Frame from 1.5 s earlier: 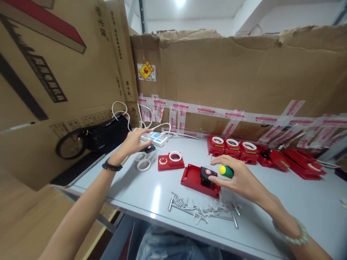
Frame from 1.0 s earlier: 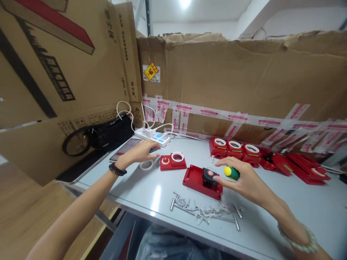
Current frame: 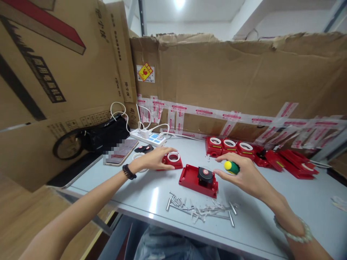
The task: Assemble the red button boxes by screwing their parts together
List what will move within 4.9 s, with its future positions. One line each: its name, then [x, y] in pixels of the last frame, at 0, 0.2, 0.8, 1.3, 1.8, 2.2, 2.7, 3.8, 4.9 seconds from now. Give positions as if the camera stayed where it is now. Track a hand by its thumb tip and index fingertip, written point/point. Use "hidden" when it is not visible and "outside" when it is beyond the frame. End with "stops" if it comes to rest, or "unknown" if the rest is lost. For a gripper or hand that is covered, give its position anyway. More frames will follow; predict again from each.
green and yellow screwdriver: [232, 168] [235, 167] [229, 174] [222, 178] [221, 178] [221, 178] [219, 178] [215, 184] [248, 171]
red box cover with white ring: [170, 161] [175, 154] [204, 173] [203, 174] [202, 174] [201, 175] [202, 175] [196, 175] [196, 175]
red box base: [198, 182] [198, 182] [198, 182] [198, 182] [198, 182] [198, 182] [198, 182] [191, 186] [192, 185]
left hand: [172, 166]/[176, 152] [179, 160]/[182, 146] [205, 185]/[215, 160] [204, 187]/[213, 164] [204, 186]/[212, 168] [203, 188]/[211, 170] [201, 192]/[212, 168] [197, 192]/[199, 174] [196, 192]/[200, 173]
right hand: [216, 170]/[217, 163] [220, 169]/[220, 161] [219, 173]/[212, 166] [218, 184]/[206, 174] [214, 184]/[205, 175] [214, 185]/[206, 176] [215, 186]/[206, 176] [213, 171]/[216, 180] [253, 157]/[251, 166]

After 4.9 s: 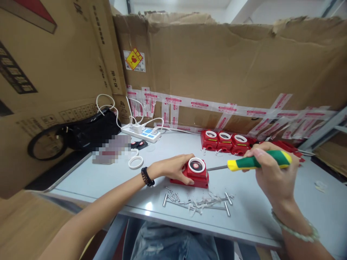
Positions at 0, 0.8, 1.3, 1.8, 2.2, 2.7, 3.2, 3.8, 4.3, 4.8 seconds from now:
green and yellow screwdriver: [247, 163] [234, 152] [232, 152] [233, 152] [233, 152] [231, 155] [230, 151] [217, 144] [214, 145] [213, 144]
small silver screw: [205, 171] [205, 160] [205, 160] [205, 160] [204, 161] hidden hidden hidden hidden hidden
right hand: [252, 149]/[250, 158] [238, 141]/[236, 148] [236, 141]/[236, 148] [237, 141]/[236, 148] [236, 142]/[236, 148] [233, 142]/[234, 150] [231, 140]/[233, 149] [211, 133]/[214, 128] [211, 130]/[215, 130] [213, 130]/[216, 129]

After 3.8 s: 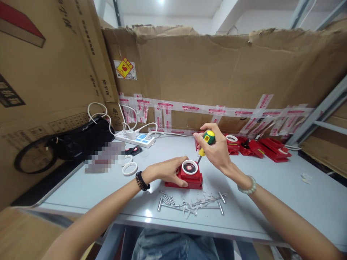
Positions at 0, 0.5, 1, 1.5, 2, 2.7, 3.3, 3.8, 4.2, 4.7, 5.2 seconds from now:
right hand: [198, 135]/[201, 130] [199, 133]/[204, 132] [201, 132]/[204, 130] [197, 133]/[195, 132] [199, 131]/[205, 134] [195, 132]/[200, 137] [196, 135]/[191, 128] [206, 139]/[195, 131] [203, 130]/[200, 127] [203, 136]/[197, 129] [194, 132]/[202, 134]

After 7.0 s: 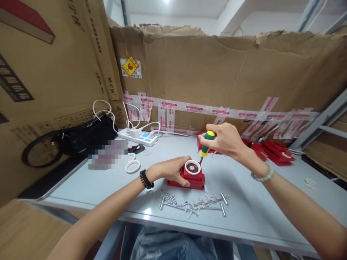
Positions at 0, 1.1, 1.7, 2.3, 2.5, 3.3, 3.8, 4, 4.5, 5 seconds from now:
green and yellow screwdriver: [205, 147] [203, 183] [204, 180] [229, 161] [229, 160] [222, 162] [213, 157] [210, 157] [207, 159] [214, 160]
small silver screw: hidden [182, 205] [179, 203] [199, 177] [202, 178] [202, 179] [201, 178] hidden hidden hidden
right hand: [202, 136]/[210, 139] [203, 172]/[205, 176] [204, 170]/[207, 175] [232, 147]/[235, 153] [231, 147]/[234, 153] [218, 150]/[225, 157] [209, 147]/[214, 150] [209, 153]/[206, 144] [207, 150]/[197, 145] [208, 148]/[213, 151]

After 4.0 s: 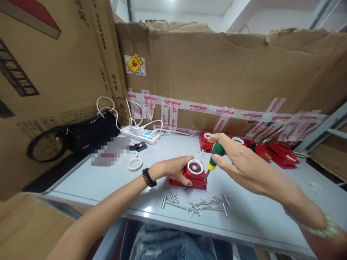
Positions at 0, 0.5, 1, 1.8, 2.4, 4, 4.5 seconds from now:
right hand: [214, 153]/[210, 144] [212, 150]/[201, 145] [212, 148]/[218, 151] [210, 149]/[210, 150] [215, 147]/[212, 140] [213, 159]/[206, 152] [216, 158]/[204, 147]

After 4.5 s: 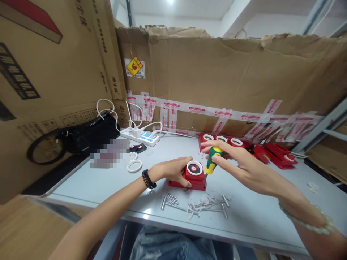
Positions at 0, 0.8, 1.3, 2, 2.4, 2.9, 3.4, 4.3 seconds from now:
green and yellow screwdriver: [213, 160] [213, 158] [216, 162] [213, 157] [215, 154] [222, 142] [216, 166] [205, 167]
red box cover with white ring: [191, 171] [191, 171] [192, 171] [191, 171] [190, 168] [186, 158] [181, 160] [184, 162]
red box base: [188, 184] [187, 184] [188, 184] [187, 184] [187, 180] [186, 169] [179, 171] [184, 176]
black button module with red center: [194, 168] [194, 168] [194, 168] [194, 167] [192, 164] [188, 153] [184, 151] [185, 153]
left hand: [190, 187]/[192, 170] [190, 188]/[194, 170] [190, 188]/[193, 170] [190, 187]/[193, 170] [191, 183]/[192, 167] [192, 160]/[188, 144] [174, 171]/[185, 154] [183, 179]/[192, 151]
right hand: [214, 158]/[203, 148] [207, 150]/[216, 153] [219, 165]/[207, 147] [210, 143]/[220, 151] [213, 142]/[226, 152] [222, 129]/[229, 135] [214, 153]/[220, 159] [206, 153]/[210, 159]

